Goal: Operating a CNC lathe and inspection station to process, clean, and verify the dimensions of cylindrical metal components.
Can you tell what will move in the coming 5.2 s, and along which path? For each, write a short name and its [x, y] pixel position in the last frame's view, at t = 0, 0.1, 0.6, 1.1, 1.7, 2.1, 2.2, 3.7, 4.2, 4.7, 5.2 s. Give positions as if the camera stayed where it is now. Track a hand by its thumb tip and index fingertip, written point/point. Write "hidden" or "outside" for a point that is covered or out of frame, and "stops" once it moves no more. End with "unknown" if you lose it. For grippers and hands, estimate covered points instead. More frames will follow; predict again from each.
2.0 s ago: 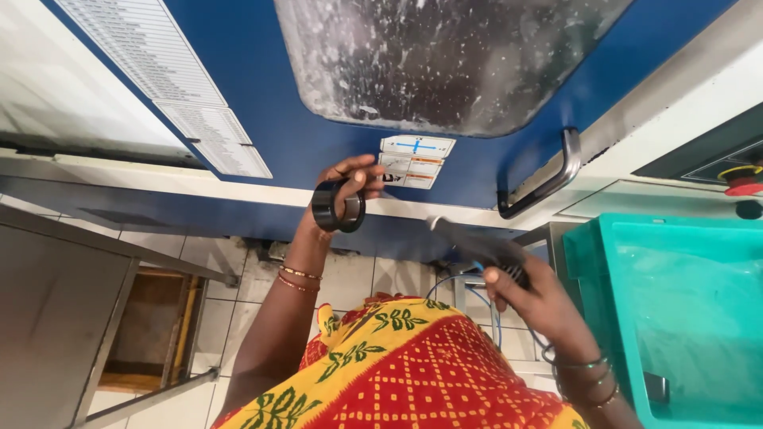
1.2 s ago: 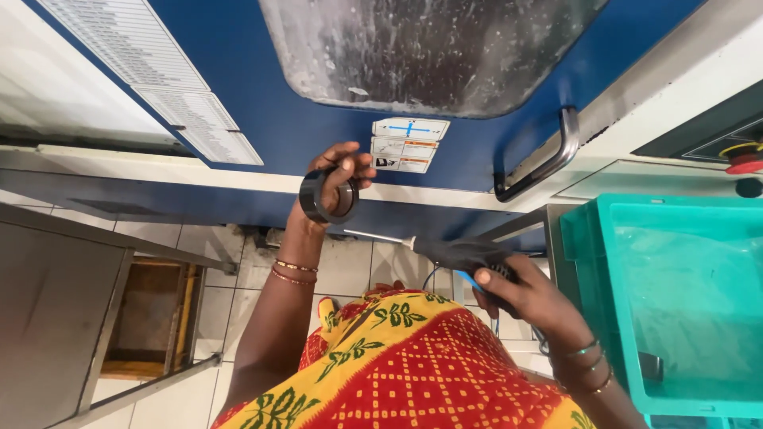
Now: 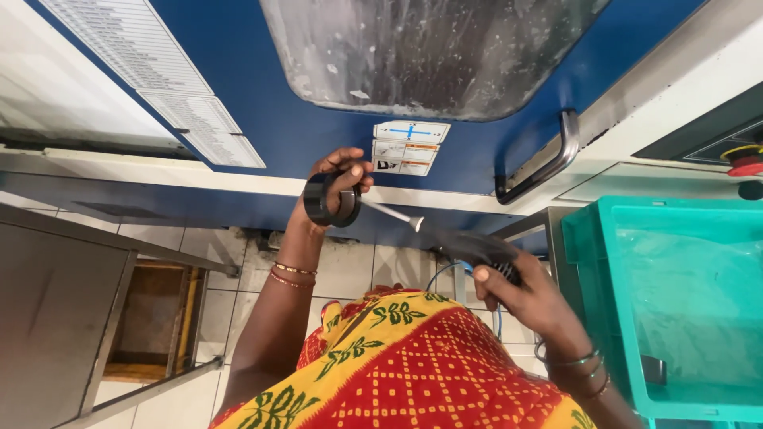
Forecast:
black metal ring: [331, 200] [328, 199] [342, 181] [319, 176] [312, 171] [345, 202] [346, 206] [333, 366] outside outside outside
black air blow gun: [465, 244] [467, 236] [465, 248] [443, 237] [428, 282] [485, 296] [485, 307] [615, 237] hidden hidden hidden
left hand: [360, 166]/[361, 154] [356, 167]/[357, 153] [338, 173]/[338, 164] [328, 167]/[330, 147] [336, 180]/[329, 158] [367, 214]/[353, 198] [353, 198]/[351, 192] [353, 384]/[337, 366] outside outside outside
right hand: [476, 268]/[468, 249] [478, 263]/[473, 258] [476, 272]/[467, 262] [447, 271]/[449, 253] [438, 319]/[437, 300] [505, 333]/[490, 308] [502, 343]/[487, 316] [573, 251]/[628, 251] [263, 382]/[261, 346] outside outside

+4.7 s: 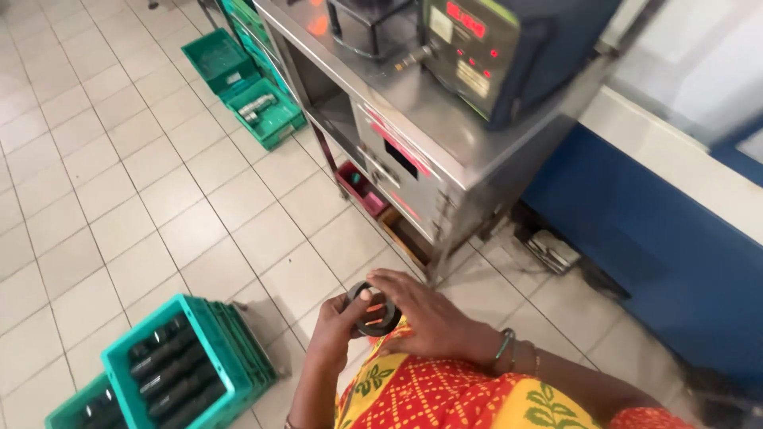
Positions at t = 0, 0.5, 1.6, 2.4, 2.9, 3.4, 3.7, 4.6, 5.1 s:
black metal ring: [374, 310] [322, 236] [408, 11] [409, 19] [407, 29] [399, 28] [402, 30] outside outside
left hand: [365, 292]/[375, 297] [310, 216]/[325, 234] [376, 41]/[379, 50] [382, 39]/[389, 62] [382, 40]/[389, 61] [381, 38]/[388, 58] [381, 37]/[385, 55] [350, 9]/[364, 21] outside
right hand: [381, 354]/[371, 278] [303, 261]/[309, 182] [378, 28]/outside [377, 24]/outside [380, 29]/[425, 0] [382, 39]/outside [385, 50]/outside [354, 8]/outside [325, 27]/outside

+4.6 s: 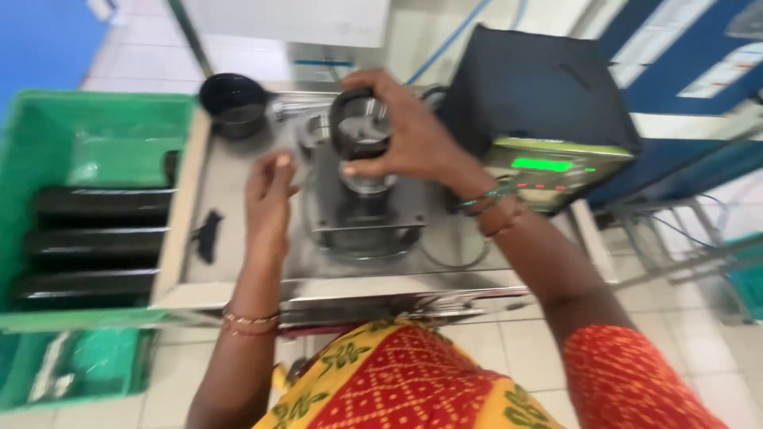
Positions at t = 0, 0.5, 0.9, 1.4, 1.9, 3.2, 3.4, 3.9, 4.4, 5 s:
black metal ring: [360, 124] [234, 124] [227, 168] [218, 194] hidden hidden hidden hidden hidden hidden
left hand: [290, 163]/[300, 162] [242, 110]/[241, 116] [240, 155]/[235, 165] [190, 178]/[181, 177] [589, 418]/[609, 373] outside outside outside outside outside
right hand: [349, 171]/[349, 87] [353, 215]/[348, 147] [436, 323]/[435, 294] [502, 382]/[501, 353] outside outside outside outside outside outside

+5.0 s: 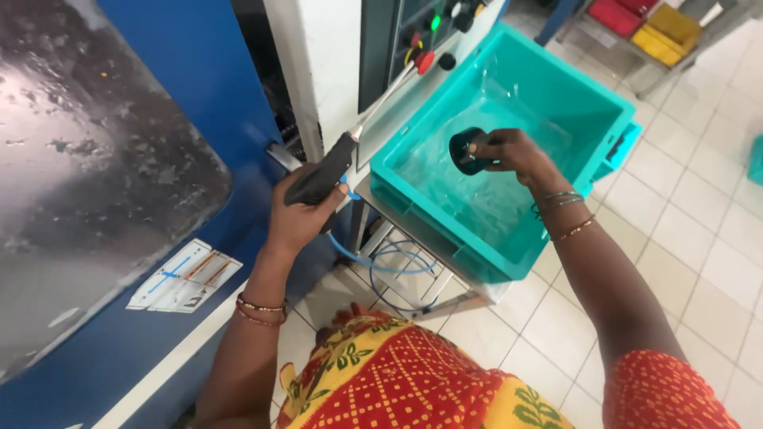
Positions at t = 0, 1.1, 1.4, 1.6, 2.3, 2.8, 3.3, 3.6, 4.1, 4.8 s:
black air blow gun: [327, 170] [166, 266] [92, 325] [39, 369] outside [112, 386] [57, 318] [57, 320] outside [32, 293]
black metal ring: [470, 151] [470, 135] [474, 126] [487, 110] [320, 225] [174, 205] [90, 164] [6, 167] outside outside
blue sliding lathe door with window: [113, 191] outside outside outside outside stops
left hand: [343, 187]/[332, 174] [185, 269]/[154, 273] [120, 319]/[93, 330] [77, 358]/[47, 370] outside [177, 406]/[170, 382] [159, 324]/[147, 331] [155, 322]/[143, 335] [103, 278]/[86, 304] [141, 300]/[115, 296]
right hand: [474, 144]/[477, 146] [469, 154]/[467, 117] [473, 141]/[474, 106] [483, 110]/[482, 100] [354, 219]/[320, 191] [196, 197]/[169, 188] [98, 132]/[90, 173] [21, 131]/[7, 183] [1, 145]/outside outside

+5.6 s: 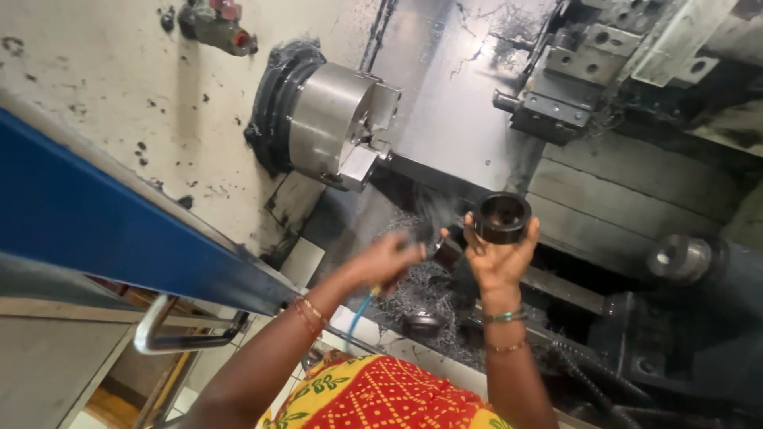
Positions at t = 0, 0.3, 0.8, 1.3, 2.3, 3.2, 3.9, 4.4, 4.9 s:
black air blow gun: [399, 256] [375, 211] [339, 144] [334, 142] [392, 208] [357, 155] [328, 151] [300, 318] [194, 332]
black metal ring: [502, 218] [524, 240] [497, 247] [499, 254] [512, 260] [503, 260] [487, 261] [465, 224] [417, 169]
black metal ring: [446, 250] [476, 269] [453, 280] [459, 286] [467, 289] [460, 291] [453, 293] [448, 257] [410, 204]
left hand: [420, 253]/[407, 249] [390, 223]/[378, 221] [362, 116]/[352, 151] [365, 114]/[351, 148] [399, 243]/[378, 223] [386, 130]/[376, 149] [351, 121]/[343, 162] [282, 365]/[289, 324] [201, 346]/[199, 332]
right hand: [539, 218]/[497, 201] [564, 246]/[508, 225] [539, 247]/[490, 229] [540, 255]/[486, 239] [553, 262]/[506, 243] [543, 264]/[494, 246] [524, 262]/[478, 245] [498, 221]/[456, 206] [427, 175]/[417, 163]

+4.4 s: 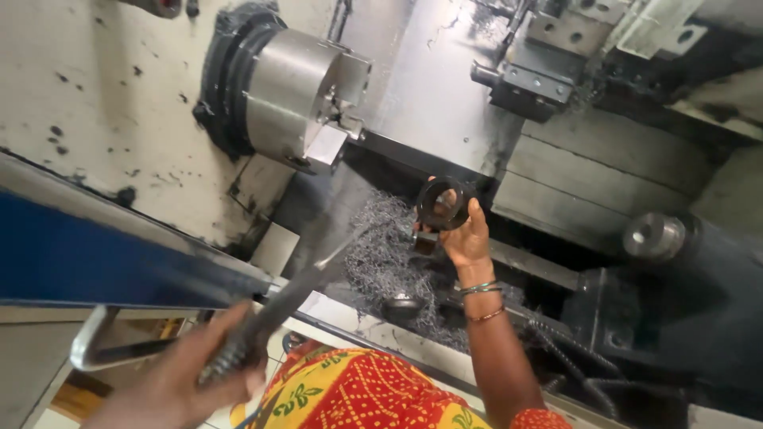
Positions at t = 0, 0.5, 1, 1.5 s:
black air blow gun: [272, 316] [156, 338] [133, 354] [135, 353]
black metal ring: [442, 204] [390, 146] [383, 142] [380, 140]
black metal ring: [426, 241] [390, 188] stops
left hand: [254, 368]/[261, 322] [166, 352]/[161, 338] [143, 344]/[124, 325] [149, 349]/[143, 336]
right hand: [476, 200]/[433, 184] [401, 152]/[391, 139] [389, 145]/[385, 134] [384, 138]/[386, 132]

